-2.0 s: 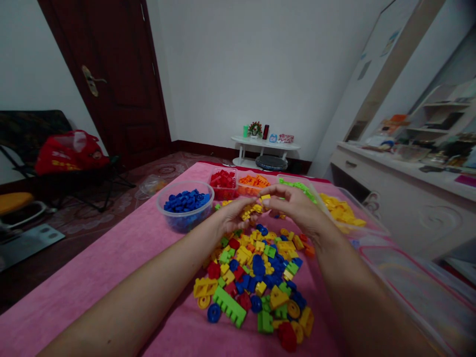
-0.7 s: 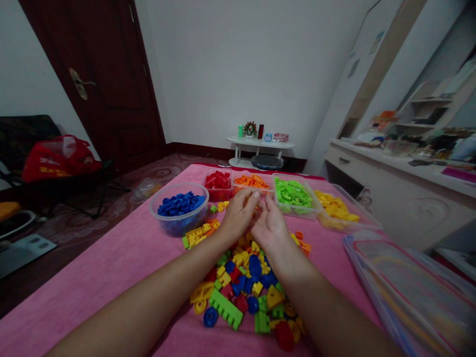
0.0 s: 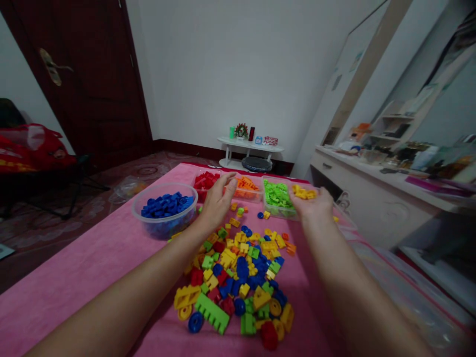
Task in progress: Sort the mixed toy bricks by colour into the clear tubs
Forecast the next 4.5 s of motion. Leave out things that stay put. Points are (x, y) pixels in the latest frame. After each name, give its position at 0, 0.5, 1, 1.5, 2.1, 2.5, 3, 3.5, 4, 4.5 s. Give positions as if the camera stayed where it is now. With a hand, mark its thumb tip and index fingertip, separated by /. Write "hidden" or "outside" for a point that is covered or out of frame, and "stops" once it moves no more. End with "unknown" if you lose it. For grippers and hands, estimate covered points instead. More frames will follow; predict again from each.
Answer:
handful of small green bricks: hidden hidden hidden hidden (263, 213) (243, 219) (246, 218) (245, 217) (240, 217) (209, 243)
left hand: (237, 182)/(240, 174) (240, 210)/(243, 199) (234, 219)/(237, 223) (224, 212)/(232, 215) (227, 235)/(229, 229) (241, 215)/(239, 212) (237, 218)/(242, 212) (234, 217)/(244, 204) (217, 213)/(222, 213) (175, 260)/(182, 246)

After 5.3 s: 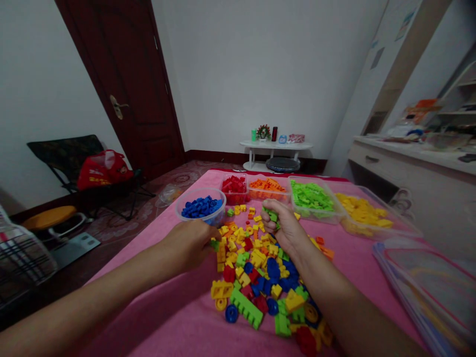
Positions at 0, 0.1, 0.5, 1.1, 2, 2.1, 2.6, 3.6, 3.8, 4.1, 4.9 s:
handful of small green bricks: (272, 216) (269, 219) (266, 220) (287, 208) (287, 208) (302, 199) hidden hidden hidden hidden hidden
left hand: (213, 248)/(216, 250) (228, 235)/(236, 230) (263, 212)/(266, 203) (241, 216)/(242, 213) (272, 193)/(276, 187) (267, 187)/(271, 184) (262, 192)/(268, 190) (273, 223)/(278, 221) (267, 205)/(277, 216) (277, 224)/(276, 224) (269, 234)/(272, 232)
right hand: (263, 203)/(267, 207) (263, 203)/(258, 202) (266, 195)/(256, 204) (286, 191)/(281, 194) (289, 191)/(284, 195) (305, 187)/(299, 190) (308, 159)/(298, 172) (297, 239)/(291, 236) (301, 248)/(294, 246) (295, 221)/(287, 213) (288, 223)/(287, 224)

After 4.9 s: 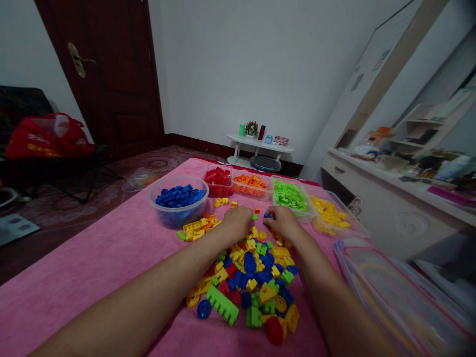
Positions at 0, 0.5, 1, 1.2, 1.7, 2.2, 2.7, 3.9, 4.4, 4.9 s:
handful of small blue bricks: hidden (241, 216) (235, 209) (234, 207) (232, 205) hidden hidden (243, 217) (240, 196) hidden
few small green bricks: hidden hidden hidden hidden hidden hidden (267, 244) (252, 208) (242, 185) (262, 214)
left hand: (249, 228)/(251, 227) (247, 198)/(253, 203) (241, 196)/(243, 199) (241, 195)/(242, 197) (238, 193)/(240, 195) (261, 219)/(258, 220) (268, 252)/(261, 246) (253, 201)/(260, 206) (242, 175)/(248, 181) (267, 191)/(265, 208)
right hand: (267, 219)/(266, 220) (254, 198)/(251, 192) (257, 225)/(251, 218) (263, 228)/(259, 223) (262, 185)/(260, 180) (261, 220)/(254, 217) (273, 245)/(271, 242) (277, 216)/(276, 214) (254, 205)/(253, 203) (265, 201)/(256, 205)

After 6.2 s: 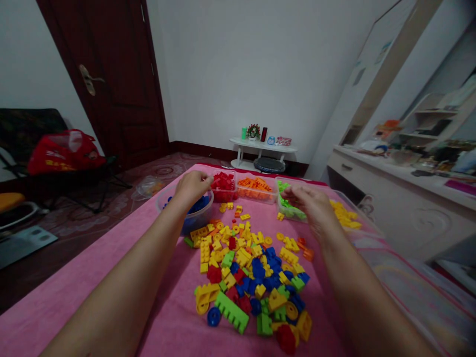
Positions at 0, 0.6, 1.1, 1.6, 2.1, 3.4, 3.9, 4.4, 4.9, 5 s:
handful of small yellow bricks: hidden hidden hidden hidden hidden (267, 208) (267, 211) (306, 197) hidden hidden
left hand: (213, 179)/(212, 185) (231, 179)/(229, 185) (260, 236)/(262, 236) (245, 219)/(254, 207) (250, 224)/(259, 220) (269, 209)/(271, 195) (265, 201)/(266, 193) (264, 204)/(271, 196) (261, 207)/(266, 204) (256, 214)/(262, 211)
right hand: (291, 187)/(287, 191) (195, 346)/(184, 288) (258, 234)/(254, 232) (282, 233)/(273, 222) (271, 235)/(268, 226) (270, 192)/(261, 200) (273, 192)/(259, 209) (309, 183)/(304, 188) (352, 180)/(337, 182) (315, 187)/(310, 187)

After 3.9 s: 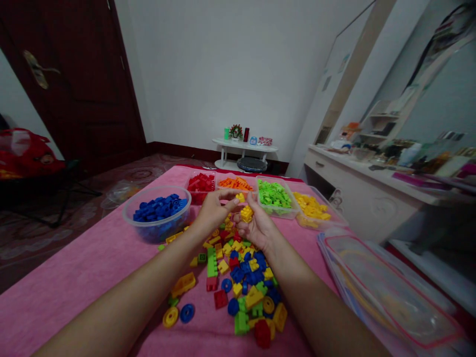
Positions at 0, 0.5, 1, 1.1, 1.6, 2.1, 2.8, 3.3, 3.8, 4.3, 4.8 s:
handful of small yellow bricks: (245, 210) (281, 193) hidden hidden hidden hidden hidden hidden hidden hidden hidden
handful of small yellow bricks: hidden hidden hidden hidden hidden (249, 207) (243, 215) (291, 198) hidden hidden hidden
handful of orange bricks: (282, 243) (282, 243) (282, 243) (282, 243) (282, 243) (282, 243) (282, 243) (282, 243) (282, 243) (282, 243) (273, 235)
left hand: (242, 200)/(243, 193) (242, 203)/(248, 195) (239, 206)/(244, 203) (235, 214)/(241, 210) (234, 226)/(243, 224) (228, 230)/(235, 230) (239, 203)/(242, 202) (232, 196)/(236, 194) (230, 203)/(235, 201) (221, 221)/(225, 217) (216, 224)/(220, 221)
right hand: (249, 191)/(236, 208) (283, 180)/(279, 185) (319, 176)/(308, 178) (288, 184)/(284, 184) (256, 220)/(248, 212) (246, 213)/(245, 208) (243, 194)/(237, 205) (285, 181)/(284, 186) unknown

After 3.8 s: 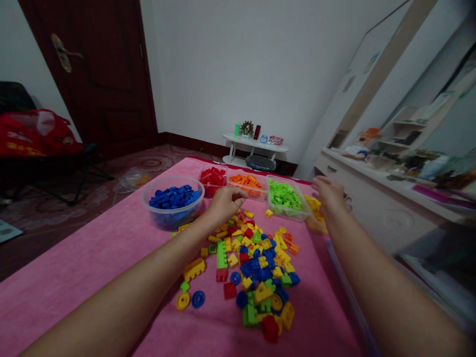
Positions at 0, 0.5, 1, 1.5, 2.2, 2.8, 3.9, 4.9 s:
handful of orange bricks: (291, 244) (291, 244) (282, 235) (267, 215) (260, 210) (270, 205) hidden hidden
left hand: (242, 200)/(247, 198) (231, 216)/(235, 213) (225, 219)/(230, 216) (243, 213)/(245, 210) (257, 212)/(260, 200) (245, 201)/(250, 200) (241, 207)/(248, 206) (236, 224)/(240, 223)

